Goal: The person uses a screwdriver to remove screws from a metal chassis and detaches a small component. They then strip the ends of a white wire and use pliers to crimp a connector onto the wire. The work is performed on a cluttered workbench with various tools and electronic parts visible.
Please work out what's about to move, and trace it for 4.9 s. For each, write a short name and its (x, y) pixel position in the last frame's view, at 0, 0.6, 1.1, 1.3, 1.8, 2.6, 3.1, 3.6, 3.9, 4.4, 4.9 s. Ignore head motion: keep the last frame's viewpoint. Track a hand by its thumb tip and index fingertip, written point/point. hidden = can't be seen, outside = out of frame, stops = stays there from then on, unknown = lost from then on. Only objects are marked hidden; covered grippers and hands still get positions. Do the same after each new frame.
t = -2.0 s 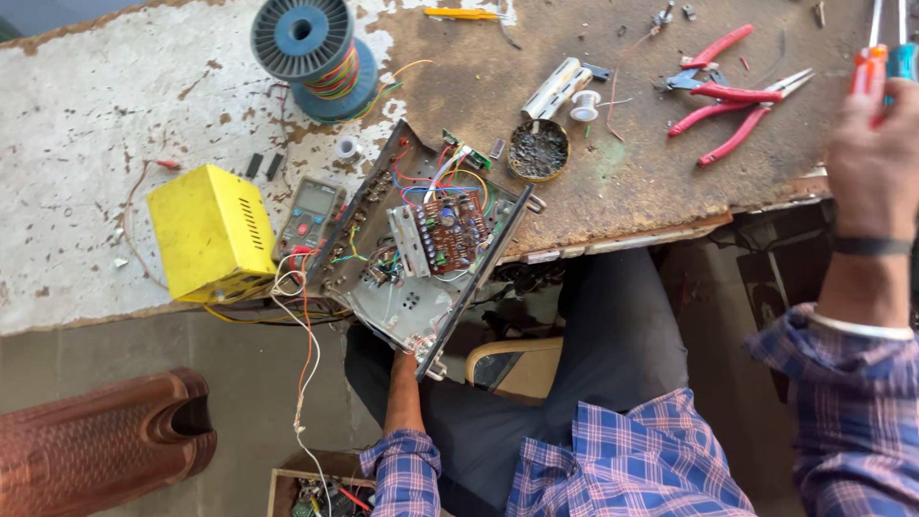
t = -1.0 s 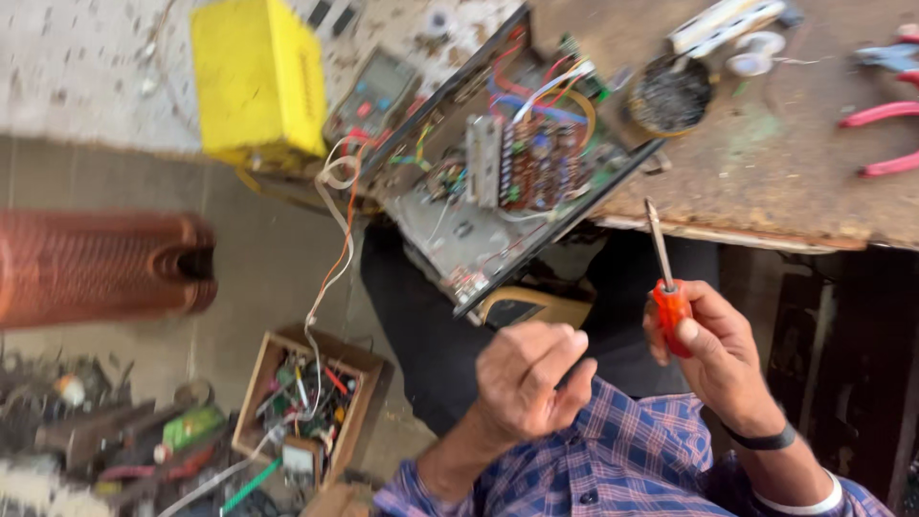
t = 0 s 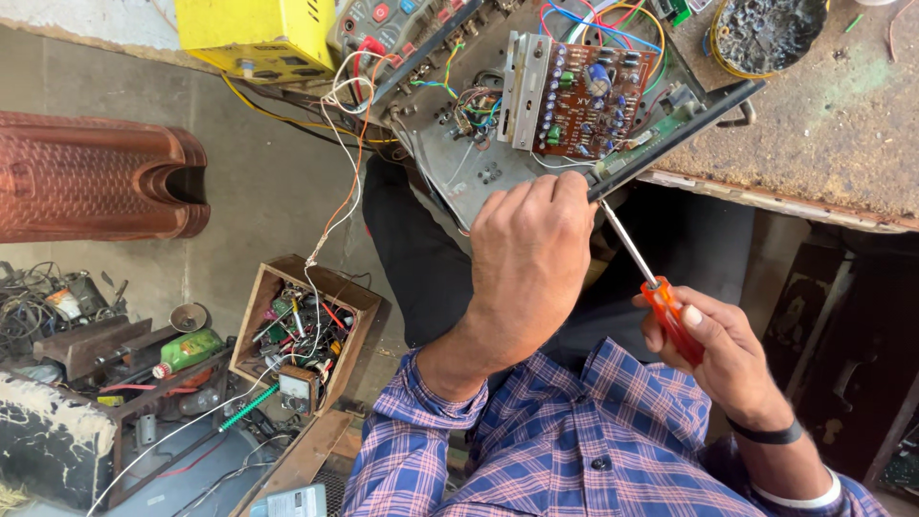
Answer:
open metal chassis with circuit board: (553, 103) (552, 105) (551, 102) (547, 100) (539, 95) (528, 104) (527, 101) (519, 99) stops
left hand: (592, 204)/(574, 206) (584, 199)/(574, 208) (586, 201)/(574, 203) (583, 200)/(571, 202) (585, 203)/(562, 189) (575, 182)/(562, 190) (573, 176)/(562, 185) (567, 171)/(554, 183) (566, 175)/(553, 184) stops
right hand: (692, 306)/(642, 299) (710, 289)/(658, 321) (708, 293)/(652, 316) (705, 292)/(649, 309) (688, 298)/(660, 276) (673, 285)/(643, 291) (661, 281)/(632, 298) (661, 250)/(627, 281) (636, 252)/(624, 274) (623, 252)/(618, 272) (614, 241)/(607, 264)

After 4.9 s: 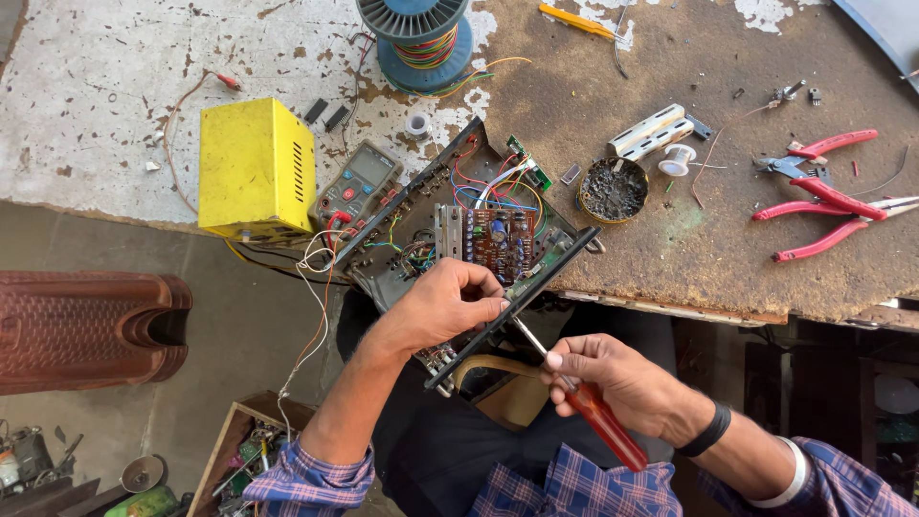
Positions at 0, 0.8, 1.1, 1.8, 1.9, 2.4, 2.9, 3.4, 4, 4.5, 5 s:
orange-handled screwdriver: (576, 389) (583, 388) (635, 347) (744, 262) stops
right hand: (551, 352)/(548, 371) (548, 344)/(543, 367) (663, 299)/(660, 304) (545, 314)/(588, 266) (515, 318)/(552, 267) stops

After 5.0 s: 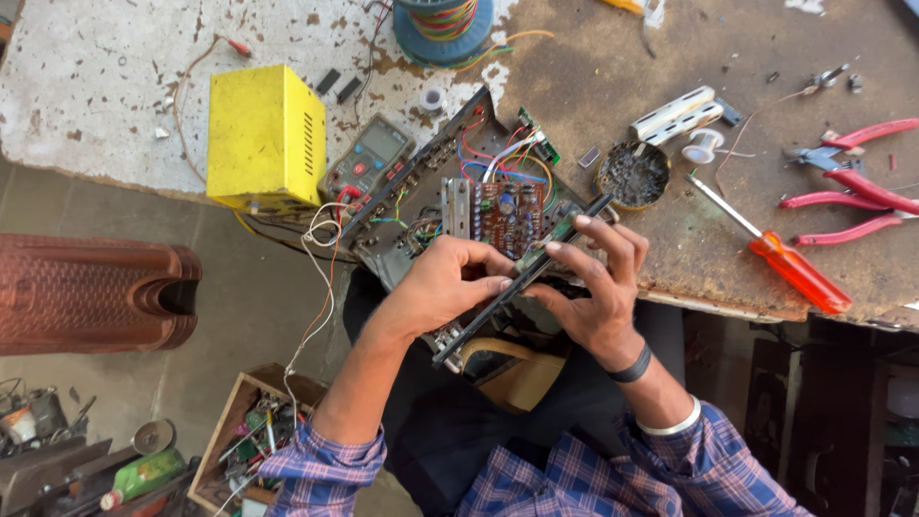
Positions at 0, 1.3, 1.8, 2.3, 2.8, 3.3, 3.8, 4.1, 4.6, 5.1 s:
small metal screw: hidden hidden hidden hidden hidden hidden (546, 337) (550, 401) (535, 395) (541, 397)
small metal nut: hidden hidden hidden hidden hidden hidden (481, 326) (529, 407) (530, 397) (537, 397)
left hand: (511, 285)/(518, 278) (516, 283)/(519, 283) (516, 278)/(509, 291) (500, 286)/(501, 284) (509, 314)/(499, 305) (509, 311)/(499, 302) (491, 344)/(480, 334) (530, 409)/(521, 398) (528, 403)/(521, 392) (535, 400)/(528, 388)
right hand: (522, 291)/(555, 246) (523, 292)/(556, 251) (523, 290)/(557, 251) (525, 293)/(559, 247) (521, 293)/(539, 287) (531, 289)/(540, 285) (547, 335)/(557, 332) (545, 401)/(558, 394) (540, 400)/(549, 388) (548, 403)/(559, 393)

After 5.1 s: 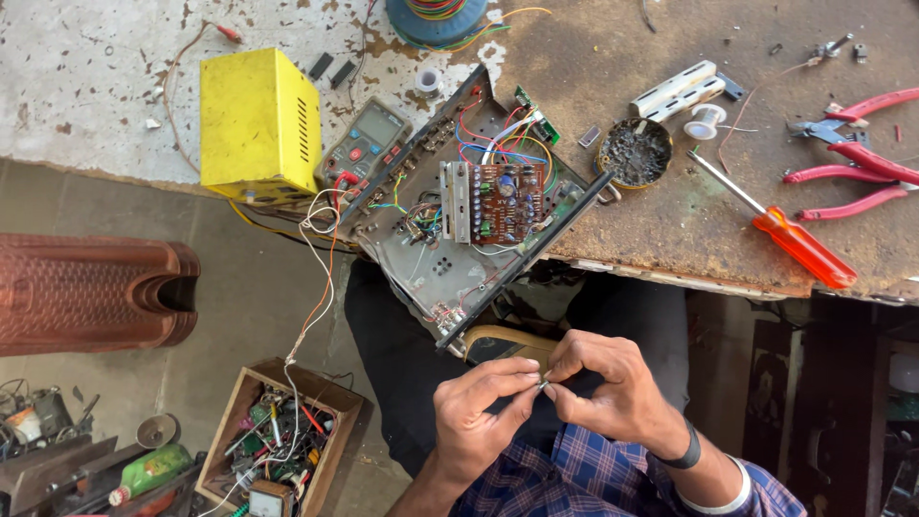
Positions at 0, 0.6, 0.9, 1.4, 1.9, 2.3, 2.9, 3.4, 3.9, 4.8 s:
right hand: (551, 389)/(562, 379) (547, 388)/(556, 378) (546, 390)/(551, 385) (546, 392)/(553, 384) (541, 390)/(552, 383) (541, 390)/(551, 381) (541, 367)/(550, 376) (546, 361)/(543, 365) (545, 357)/(550, 367) (549, 360)/(553, 366)

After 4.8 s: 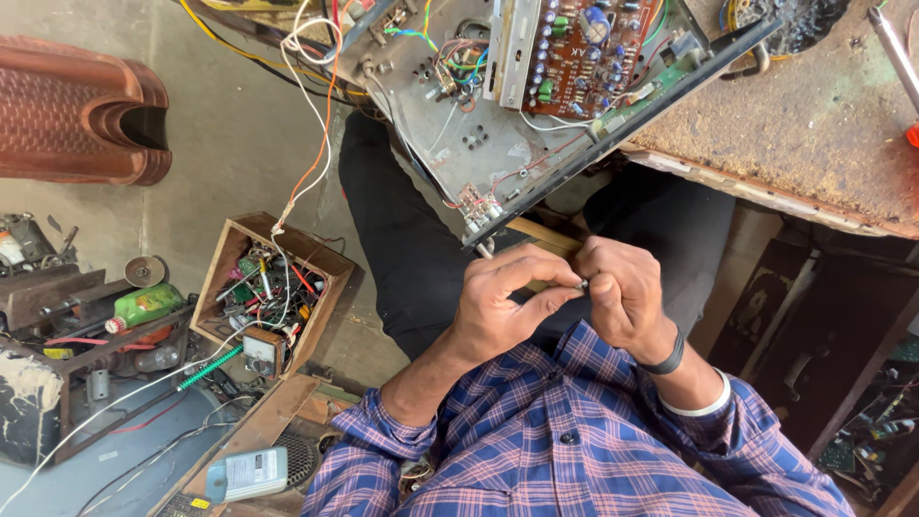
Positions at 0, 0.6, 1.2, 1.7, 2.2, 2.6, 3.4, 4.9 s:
orange-handled screwdriver: (903, 79) (903, 79) (903, 79) outside (852, 173) (804, 200) (761, 190) (807, 193)
open metal chassis with circuit board: (543, 80) (543, 80) (543, 80) (515, 80) (510, 85) (506, 86) (504, 94) (509, 73)
small metal screw: (583, 283) (748, 184) outside outside stops
left hand: (575, 291)/(570, 276) (575, 287)/(568, 272) (629, 127)/(634, 100) (698, 66)/(703, 44) (685, 60)/(687, 42) (684, 61)/(682, 42) (677, 63)/(674, 44) (690, 58)/(681, 38)
right hand: (593, 274)/(590, 280) (591, 265)/(596, 274) outside (893, 211)/outside (800, 232)/(831, 221) (784, 240)/(783, 221) (752, 229)/(740, 214) (778, 237)/(777, 214)

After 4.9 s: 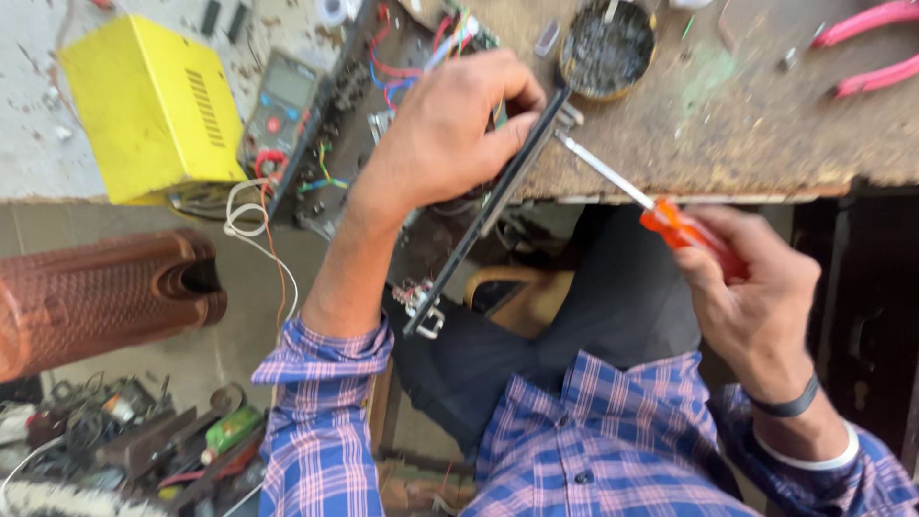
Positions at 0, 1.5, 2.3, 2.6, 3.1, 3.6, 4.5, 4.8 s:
orange-handled screwdriver: (661, 215) (669, 192) (667, 200) (664, 201) (669, 193) (667, 196) (674, 192) (676, 195)
right hand: (692, 240)/(694, 214) (729, 227)/(721, 187) (698, 245)/(718, 209) (704, 232)/(708, 209) (706, 232)/(725, 201) (731, 217)/(709, 203) (739, 212)/(726, 189) (715, 223)/(726, 195)

